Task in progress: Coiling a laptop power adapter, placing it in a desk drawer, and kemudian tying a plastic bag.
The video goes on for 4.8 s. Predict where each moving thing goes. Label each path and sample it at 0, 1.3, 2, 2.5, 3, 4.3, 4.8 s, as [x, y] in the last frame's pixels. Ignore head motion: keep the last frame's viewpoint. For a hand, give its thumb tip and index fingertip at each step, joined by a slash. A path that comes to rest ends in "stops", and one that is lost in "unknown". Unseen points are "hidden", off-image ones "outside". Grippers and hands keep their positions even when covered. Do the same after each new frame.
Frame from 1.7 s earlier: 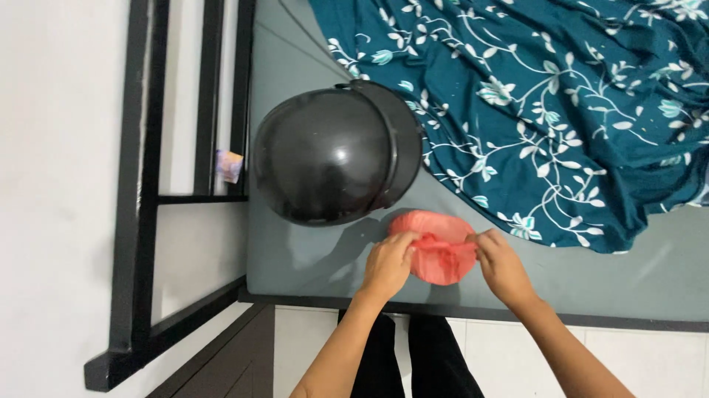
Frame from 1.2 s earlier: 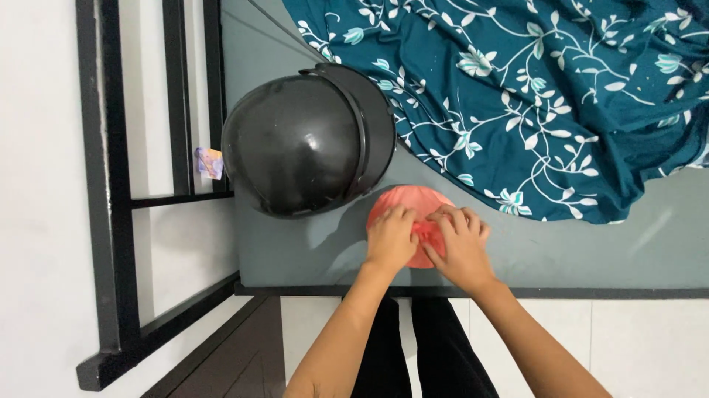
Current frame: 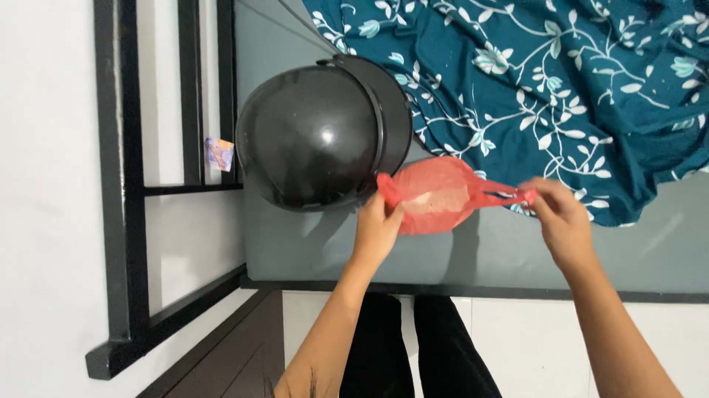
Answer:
red plastic bag of grains: [434, 197] [438, 209] [438, 210] [443, 205] [444, 208] [426, 232] [434, 230]
left hand: [402, 207]/[395, 200] [423, 252]/[426, 224] [411, 236]/[413, 208] [413, 233]/[410, 226] [413, 227]/[409, 225] [454, 251]/[441, 250] [473, 262]/[468, 249]
right hand: [529, 196]/[524, 188] [450, 238]/[437, 228] [420, 248]/[411, 228] [453, 206]/[457, 200] [478, 232]/[462, 204] [448, 247]/[450, 206] [429, 260]/[424, 241]

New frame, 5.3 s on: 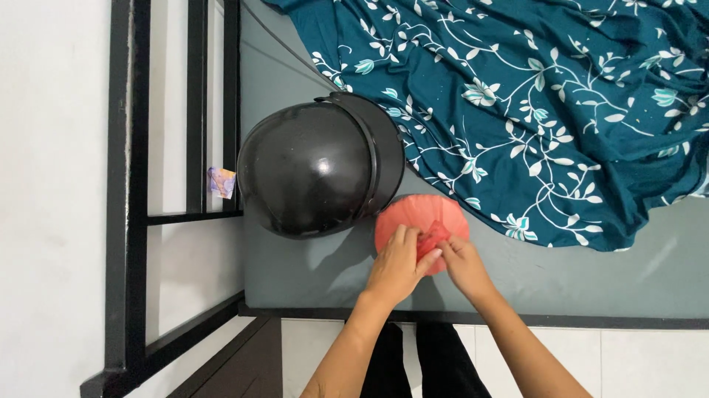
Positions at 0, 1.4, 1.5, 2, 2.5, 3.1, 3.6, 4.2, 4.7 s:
left hand: [437, 249]/[419, 228] [396, 226]/[391, 226] [389, 226]/[385, 228] [384, 238]/[374, 242] [398, 251]/[384, 232] [409, 228]/[409, 223] [408, 236]/[408, 216] [419, 231]/[415, 229] [417, 231]/[416, 222]
right hand: [439, 243]/[431, 246] [455, 242]/[462, 252] [464, 240]/[471, 250] [468, 245]/[469, 247] [442, 250]/[438, 225] [421, 230]/[421, 226] [409, 242]/[408, 231] [421, 225]/[431, 227] [428, 245]/[424, 237]

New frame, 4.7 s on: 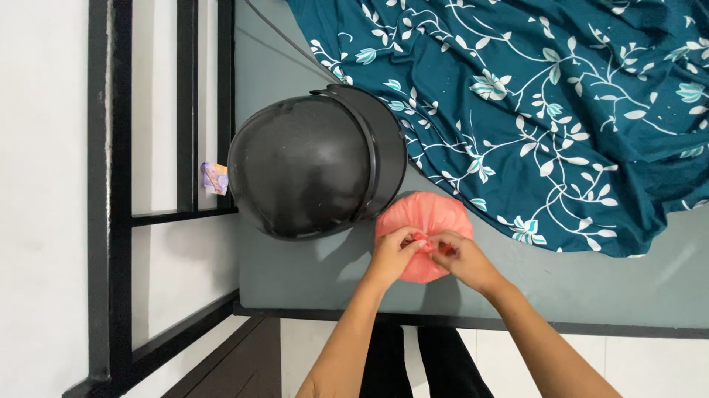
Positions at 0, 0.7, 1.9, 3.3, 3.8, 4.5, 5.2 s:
left hand: [419, 242]/[419, 232] [415, 235]/[420, 234] [402, 251]/[395, 244] [417, 244]/[413, 236] [426, 244]/[423, 222] [423, 246]/[416, 233] [418, 237]/[409, 226]
right hand: [431, 256]/[427, 248] [427, 243]/[434, 237] [443, 258]/[444, 260] [423, 254]/[432, 250] [432, 239]/[430, 234] [426, 248]/[431, 247] [424, 249]/[422, 243]

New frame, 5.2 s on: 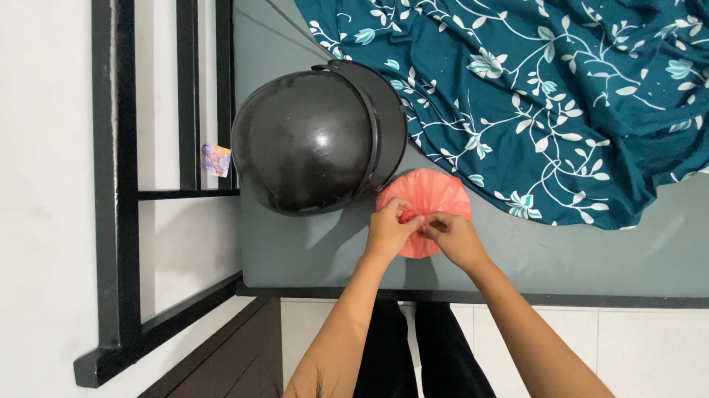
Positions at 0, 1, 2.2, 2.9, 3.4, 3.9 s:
red plastic bag of grains: [423, 212] [415, 221] outside hidden hidden hidden
left hand: [418, 217]/[409, 207] [422, 234]/[419, 225] [699, 303]/[676, 285] outside unknown
right hand: [424, 229]/[421, 223] [429, 234]/[429, 228] [591, 267]/[588, 248] outside outside unknown

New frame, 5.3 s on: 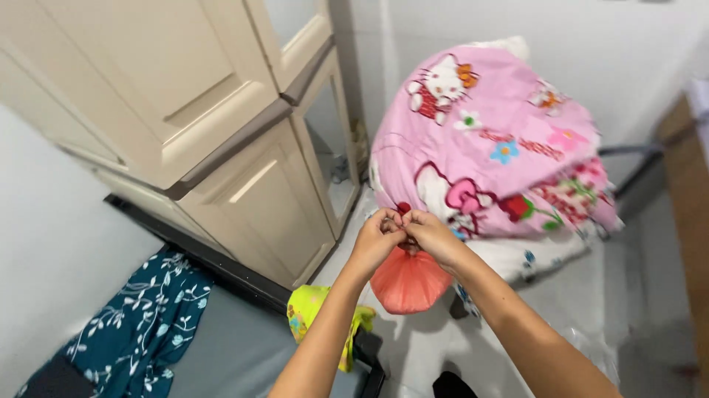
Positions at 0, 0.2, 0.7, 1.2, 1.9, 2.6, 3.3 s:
red plastic bag of grains: [410, 280] [405, 240] [311, 233] [219, 360] [234, 372] [209, 389] [209, 389]
left hand: [402, 232]/[400, 222] [390, 211]/[384, 204] [289, 217]/[280, 211] [207, 352]/[202, 348] [256, 358]/[242, 352] [332, 204]/[329, 203] [372, 151]/[356, 143]
right hand: [404, 223]/[404, 229] [391, 204]/[387, 207] [290, 213]/[289, 214] [218, 351]/[217, 343] [248, 323]/[245, 322] [348, 204]/[344, 196] [383, 133]/[370, 111]

